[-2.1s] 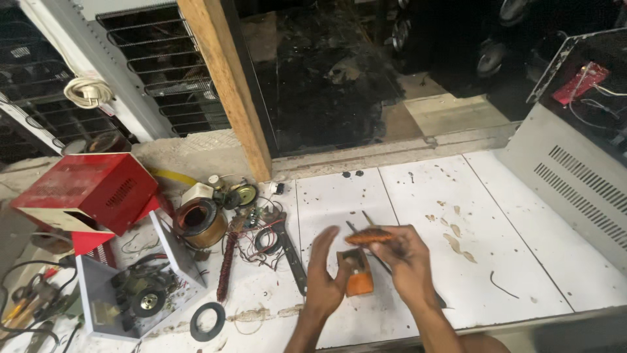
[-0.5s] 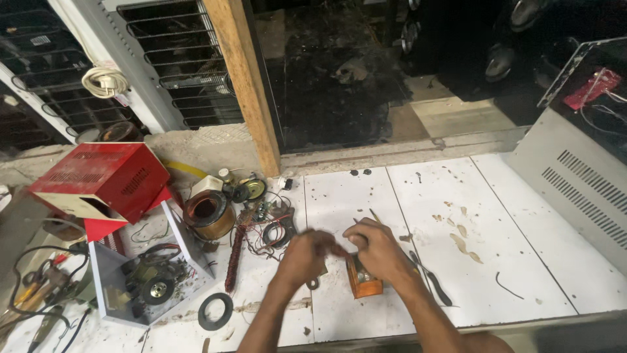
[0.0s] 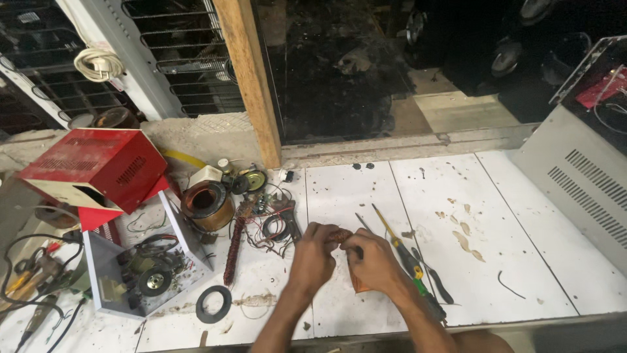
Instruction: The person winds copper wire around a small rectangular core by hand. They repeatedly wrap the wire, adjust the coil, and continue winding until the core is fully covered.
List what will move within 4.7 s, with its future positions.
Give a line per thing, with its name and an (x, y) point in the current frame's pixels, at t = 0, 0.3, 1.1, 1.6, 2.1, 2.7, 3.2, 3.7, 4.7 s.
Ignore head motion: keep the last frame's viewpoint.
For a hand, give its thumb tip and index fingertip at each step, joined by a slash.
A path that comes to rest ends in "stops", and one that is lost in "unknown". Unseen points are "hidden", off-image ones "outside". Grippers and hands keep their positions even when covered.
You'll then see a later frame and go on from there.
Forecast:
small copper wire bundle: (340, 236) (325, 244) (345, 235) (322, 246) (341, 252) (373, 240) (405, 229) (406, 235) (407, 251)
orange-edged transformer core: (361, 274) (361, 274) (361, 274) (361, 249) (364, 248) (366, 250) (369, 242) (364, 240) (374, 248)
left hand: (327, 246)/(337, 229) (317, 244)/(322, 239) (341, 249)/(337, 242) (338, 250)/(318, 239) (337, 247)/(336, 243) (347, 262)/(355, 262) (391, 242)/(385, 217) (385, 256)/(382, 229) (407, 261)/(410, 239)
right hand: (354, 250)/(343, 250) (342, 253)/(337, 250) (350, 243)/(354, 231) (383, 234)/(382, 227) (380, 238)/(376, 229) (381, 256)/(380, 235) (416, 227)/(407, 223) (502, 241)/(487, 231) (424, 222)/(421, 271)

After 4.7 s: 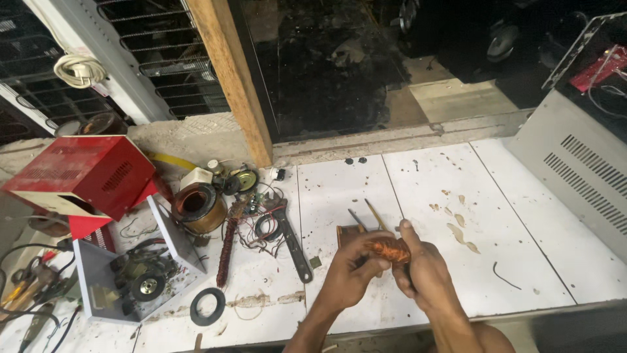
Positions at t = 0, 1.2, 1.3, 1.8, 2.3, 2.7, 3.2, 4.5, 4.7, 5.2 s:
small copper wire bundle: (388, 250) (332, 246) (332, 232) (347, 237) (344, 239) (341, 238) (346, 243) (329, 255) (332, 253) (328, 263)
orange-edged transformer core: (352, 243) (352, 243) (352, 243) (352, 243) (352, 243) (352, 243) (352, 243) (352, 243) (352, 243) (341, 253)
left hand: (388, 260)/(392, 238) (332, 244)/(329, 242) (332, 228)/(329, 230) (336, 229)/(346, 240) (352, 237)/(339, 237) (338, 240)/(334, 241) (336, 242)/(347, 239) (319, 243)/(318, 254) (319, 243)/(324, 243) (322, 260)/(328, 269)
right hand: (405, 220)/(402, 270) (345, 235)/(348, 242) (345, 234)/(339, 230) (359, 238)/(355, 242) (365, 241)/(350, 239) (360, 244)/(363, 226) (358, 239)/(351, 235) (332, 264)/(326, 247) (332, 256)/(330, 245) (351, 234)/(346, 222)

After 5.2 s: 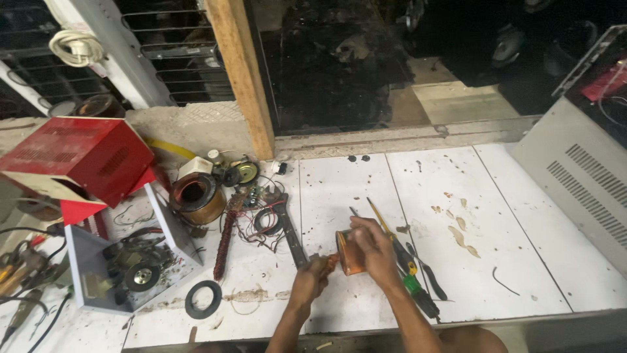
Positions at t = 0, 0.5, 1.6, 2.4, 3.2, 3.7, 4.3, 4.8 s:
small copper wire bundle: (330, 261) hidden (450, 237) (416, 233) (401, 234) (372, 273) (338, 263) (323, 267)
orange-edged transformer core: (352, 252) (357, 254) (358, 252) (363, 263) stops
left hand: (324, 257)/(330, 267) (341, 251)/(344, 256) (360, 253)/(349, 251) (403, 261)/(403, 265) (385, 256)/(387, 258) (366, 259)/(366, 247) (329, 249)/(332, 248) (318, 255)/(331, 256)
right hand: (358, 232)/(351, 220) (376, 251)/(367, 239) (457, 236)/(465, 220) (410, 240)/(416, 226) (408, 239)/(409, 230) (390, 268)/(383, 266) (345, 277)/(338, 276) (356, 271)/(356, 260)

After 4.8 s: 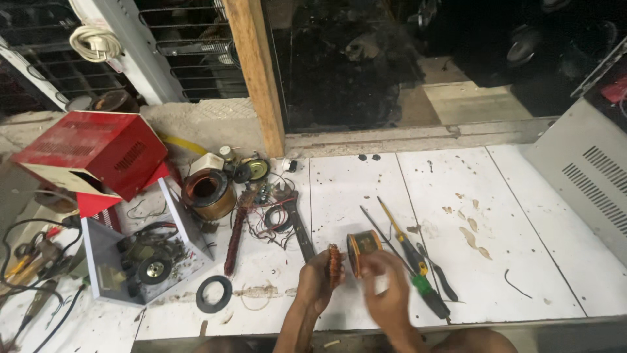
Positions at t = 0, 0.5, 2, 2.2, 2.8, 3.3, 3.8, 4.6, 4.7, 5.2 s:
small copper wire bundle: (334, 264) (338, 267) (443, 247) (433, 240) (395, 251) (364, 243) (344, 253) (344, 260) (343, 259) (377, 247)
orange-edged transformer core: (365, 253) (365, 253) (370, 254) (379, 252) (370, 264) (370, 264) (370, 264) (368, 260) stops
left hand: (329, 252)/(342, 254) (340, 255)/(343, 257) (376, 253)/(366, 249) (387, 255)/(383, 226) (390, 254)/(390, 234) (350, 233)/(348, 249) (345, 255)/(344, 244) (348, 255)/(351, 258) (349, 251)/(343, 256) (348, 260)/(355, 263)
right hand: (368, 269)/(368, 258) (391, 260)/(392, 246) (453, 255)/(456, 246) (448, 253)/(455, 243) (410, 247)/(394, 244) (380, 242)/(373, 235) (347, 231)/(365, 252) (378, 237)/(372, 230) (391, 237)/(385, 232) (394, 257)/(388, 250)

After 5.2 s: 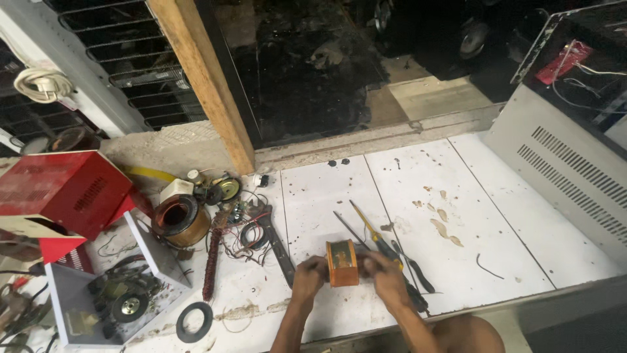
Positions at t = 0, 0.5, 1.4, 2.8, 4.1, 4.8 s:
small copper wire bundle: (345, 252) (382, 231) (323, 249) (326, 249) (321, 251) (320, 266)
left hand: (323, 268)/(330, 270) (378, 250)/(375, 225) (329, 259)/(321, 234) (319, 245)/(326, 272) (306, 240)/(318, 270) (314, 262)/(323, 272)
right hand: (366, 259)/(360, 252) (404, 228)/(393, 220) (336, 235)/(329, 246) (333, 248)/(333, 240) (328, 257)/(321, 241) (346, 240)/(343, 226)

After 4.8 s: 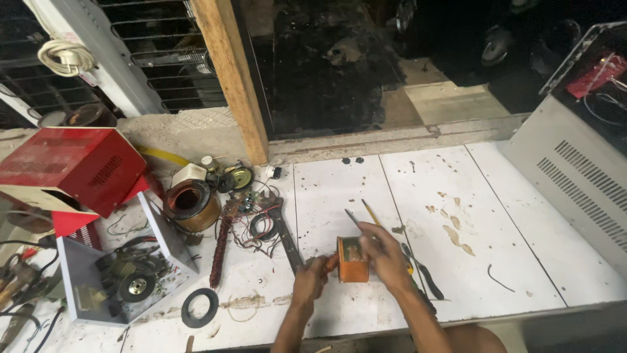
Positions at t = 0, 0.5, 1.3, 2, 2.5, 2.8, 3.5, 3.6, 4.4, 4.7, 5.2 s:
small copper wire bundle: (330, 263) (365, 260) (429, 254) (410, 226) (386, 222) (377, 230) (344, 242) (347, 241) (323, 252) (329, 264) hidden
left hand: (325, 259)/(333, 269) (332, 260)/(345, 258) (358, 260)/(346, 242) (402, 248)/(398, 231) (367, 213)/(376, 237) (361, 207)/(363, 245) (328, 222)/(332, 256) (329, 226)/(334, 258) (326, 255)/(327, 248) (329, 260)/(335, 264) (336, 244)/(334, 253)
right hand: (360, 239)/(358, 225) (372, 267)/(363, 247) (449, 261)/(445, 254) (429, 239)/(432, 221) (396, 251)/(398, 213) (382, 250)/(389, 210) (357, 251)/(352, 234) (355, 243)/(350, 241) (332, 236)/(340, 246) (391, 239)/(383, 240) (369, 269)/(362, 254)

